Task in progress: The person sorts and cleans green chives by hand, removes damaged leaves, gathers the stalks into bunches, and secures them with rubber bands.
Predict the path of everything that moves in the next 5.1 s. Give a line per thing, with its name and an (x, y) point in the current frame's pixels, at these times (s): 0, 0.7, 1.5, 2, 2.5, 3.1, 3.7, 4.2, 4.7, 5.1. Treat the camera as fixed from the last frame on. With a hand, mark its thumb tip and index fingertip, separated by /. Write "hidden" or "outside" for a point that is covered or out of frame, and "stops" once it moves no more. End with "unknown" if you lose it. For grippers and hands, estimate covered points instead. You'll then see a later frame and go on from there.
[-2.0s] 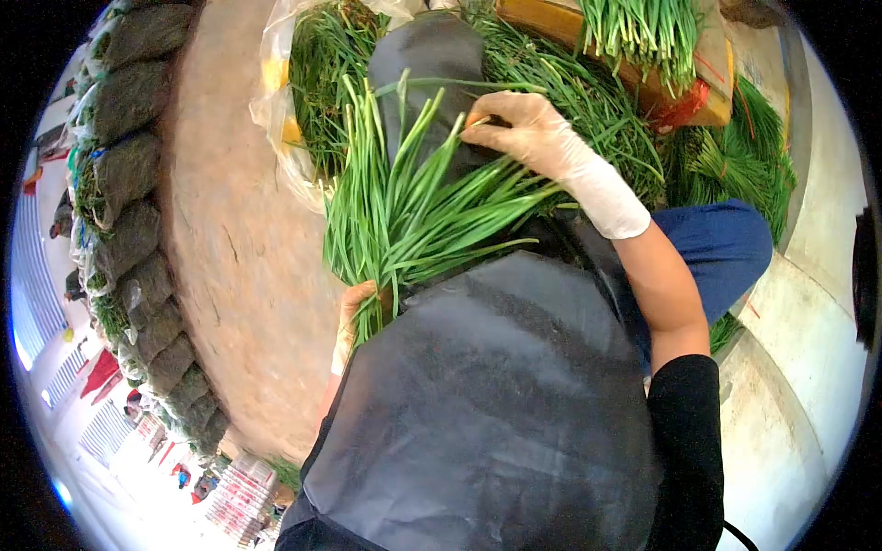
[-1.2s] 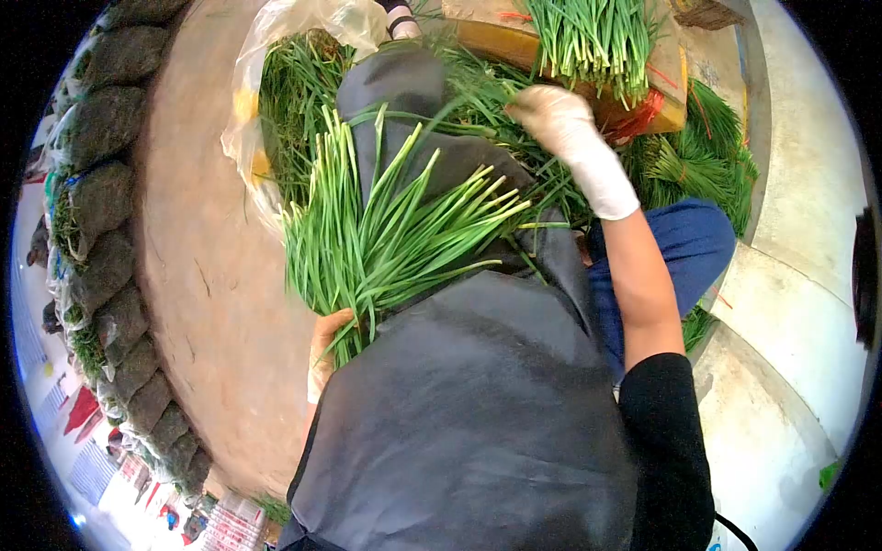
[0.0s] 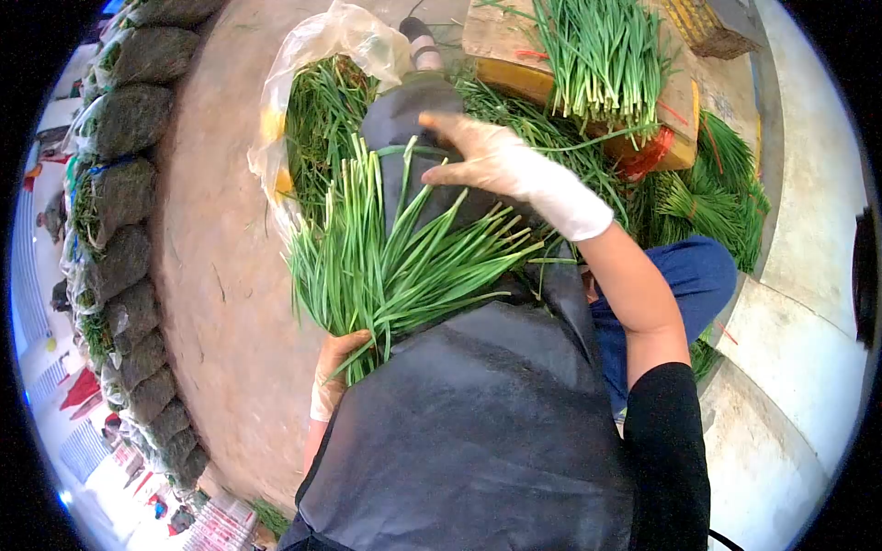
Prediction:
bunch of green chives: (383, 262) (310, 274) (427, 283) (429, 292) (414, 281) (417, 277) (415, 278) (416, 276) (420, 277) (363, 308)
left hand: (366, 334)/(370, 308) (331, 354)/(329, 326) (333, 311)/(375, 282) (347, 319)/(368, 287) (349, 318)/(353, 279) (347, 327)/(348, 291) (350, 325)/(352, 291) (349, 327)/(353, 293) (349, 329)/(354, 298) (309, 309)/(323, 280)
right hand: (435, 174)/(434, 120) (423, 170)/(410, 137) (577, 200)/(577, 192) (547, 260)/(524, 254) (486, 299)/(500, 281) (537, 246)/(548, 218) (479, 241)/(479, 223) (492, 255)/(518, 243) (523, 238)/(518, 232) (388, 342)/(329, 245)

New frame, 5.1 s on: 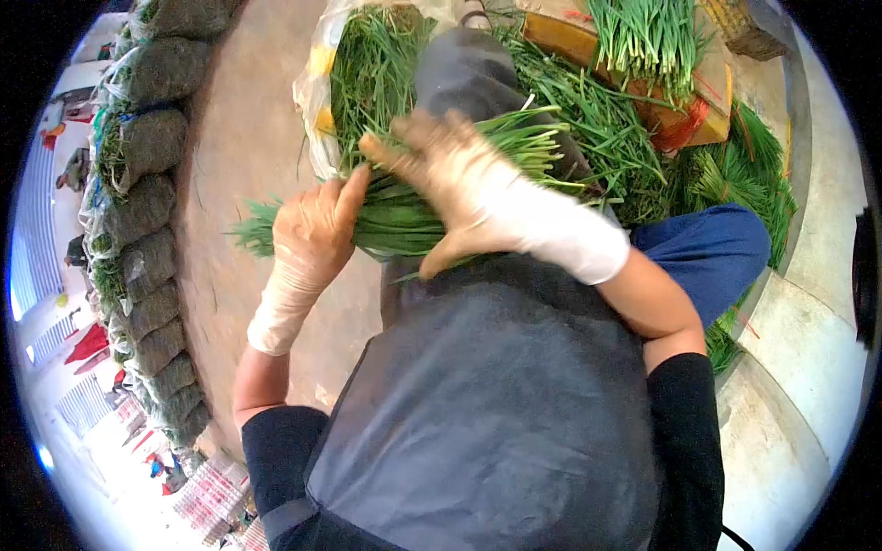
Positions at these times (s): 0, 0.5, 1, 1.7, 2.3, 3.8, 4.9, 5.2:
bunch of green chives: (407, 207) (642, 113) (616, 84) hidden (774, 58) outside outside outside
left hand: (347, 206)/(370, 168) (334, 1)/outside (591, 99)/(612, 101) (798, 99)/(795, 69) unknown
right hand: (428, 249)/(385, 126) (673, 30)/outside (633, 25)/(615, 1) unknown

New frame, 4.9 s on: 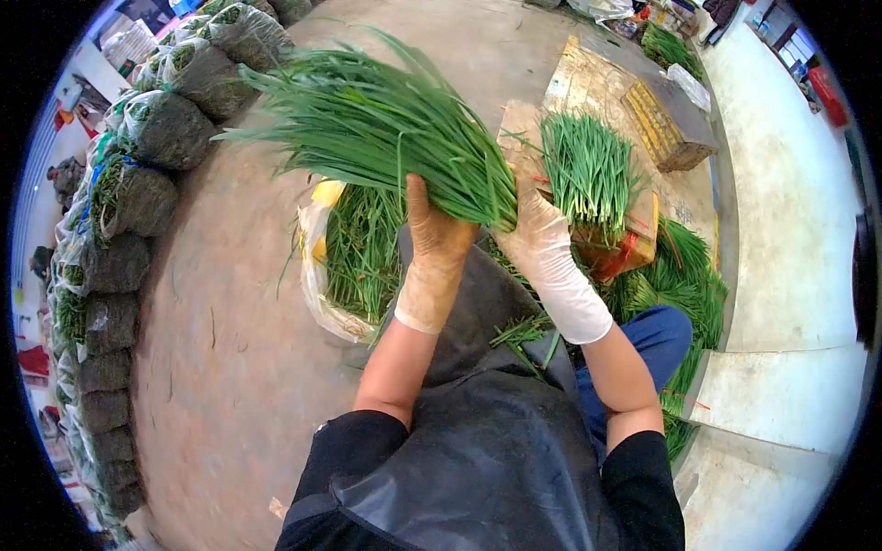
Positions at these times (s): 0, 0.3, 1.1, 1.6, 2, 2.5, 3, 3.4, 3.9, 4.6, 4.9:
bunch of green chives: (400, 138) (417, 140) (484, 212) (490, 270) (470, 270) (465, 265) (457, 266) (477, 264) (452, 273) (442, 284) (422, 257)
left hand: (405, 180)/(444, 134) (484, 219)/(509, 193) (476, 333)/(475, 323) (481, 363)/(491, 358) (480, 353)/(495, 347) (485, 360)/(489, 352) (478, 347)/(485, 327) (502, 359)/(506, 338) (466, 386)/(471, 363) (449, 382)/(460, 358) (431, 369)/(440, 344)
right hand: (487, 213)/(514, 161) (492, 192)/(503, 171) (524, 257)/(520, 223) (567, 317)/(583, 292) (594, 272)/(597, 260) (482, 314)/(500, 293) (502, 309)/(504, 305) (532, 311)/(526, 310) (602, 276)/(603, 268) (559, 301)/(552, 294) (544, 280)/(547, 263)

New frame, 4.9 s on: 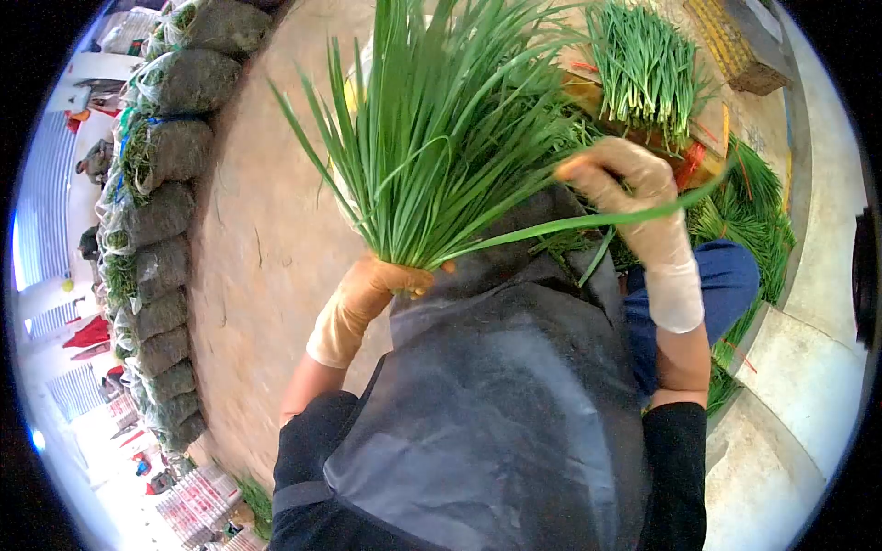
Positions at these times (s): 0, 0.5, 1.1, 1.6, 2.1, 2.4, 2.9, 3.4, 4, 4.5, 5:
bunch of green chives: (420, 152) (450, 152) (452, 184) (446, 193) (466, 198) (463, 209) (447, 209) (439, 216) (453, 206) (508, 225) (518, 191)
left hand: (431, 282)/(446, 252) (430, 293)/(446, 258) (418, 319)/(441, 282) (406, 328)/(432, 292) (422, 329)/(444, 298) (412, 336)/(436, 300) (404, 341)/(431, 301) (395, 348)/(427, 306) (406, 343)/(440, 302) (369, 251)/(398, 194) (345, 200)/(387, 155)
right hand: (567, 178)/(573, 157) (565, 264)/(560, 249) (578, 141)/(567, 124) (532, 190)/(529, 168) (577, 264)/(579, 252) (626, 227)/(621, 217) (565, 212)/(563, 199) (529, 188)/(521, 147) (540, 221)/(538, 206) (622, 173)/(610, 155) (733, 202)/(735, 179)

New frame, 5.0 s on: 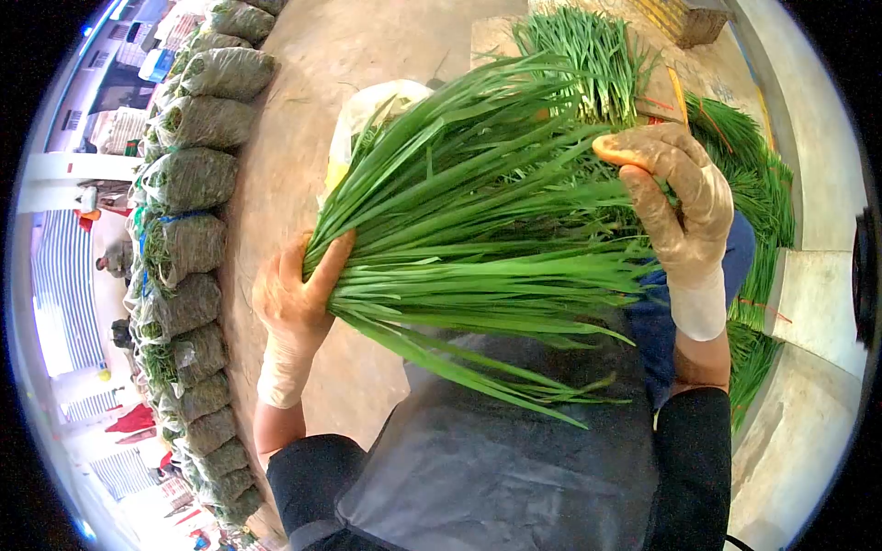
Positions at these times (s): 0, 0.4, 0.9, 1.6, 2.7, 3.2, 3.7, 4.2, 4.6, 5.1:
bunch of green chives: (462, 227) (457, 230) (525, 81) (497, 119) (506, 132) (508, 121) (523, 147) (477, 168) (439, 102) (455, 120)
left hand: (329, 268)/(345, 228) (333, 256)/(348, 204) (490, 199)/(460, 144) (547, 263)/(572, 189) (574, 214)/(564, 170) (568, 215)/(560, 182) (565, 217)/(576, 153) (509, 178)/(517, 159) (455, 149)/(477, 105) (567, 254)/(573, 151)
right hand: (629, 162)/(621, 140) (584, 408)/(578, 365) (474, 159)/(461, 144) (550, 286)/(505, 260) (557, 222)/(584, 145) (558, 129)/(585, 124) (618, 86)/(608, 71) (651, 156)/(656, 126) (519, 229)/(575, 128) (561, 159)/(555, 78)

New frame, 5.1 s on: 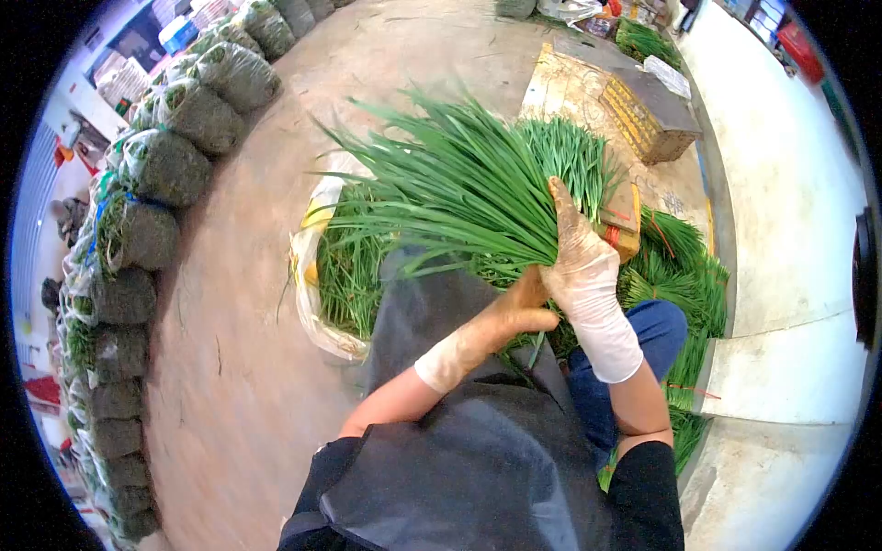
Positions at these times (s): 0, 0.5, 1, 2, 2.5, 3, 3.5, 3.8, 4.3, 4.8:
bunch of green chives: (475, 200) (473, 202) (472, 214) (466, 213) (473, 223) (479, 218) (480, 234) (496, 255) stops
single chive stalk: hidden hidden hidden hidden hidden (481, 212) (658, 232) (565, 280) (549, 292) (538, 296)
left hand: (553, 320)/(557, 244) (535, 294)/(535, 248) (548, 303)/(517, 246) (529, 298)/(516, 251) (522, 305)/(518, 286) (527, 317)/(521, 294) (511, 317)/(510, 296) (507, 297)/(532, 284) (503, 303)/(533, 286) (499, 292)/(533, 262)
right hand: (547, 249)/(562, 186) (517, 334)/(547, 238) (500, 236)/(497, 211) (486, 233)/(484, 230) (563, 203)/(562, 183) (491, 232)/(491, 205) (749, 162)/(726, 136) (610, 193)/(599, 191) (600, 202)/(578, 200) (627, 253)/(599, 253)

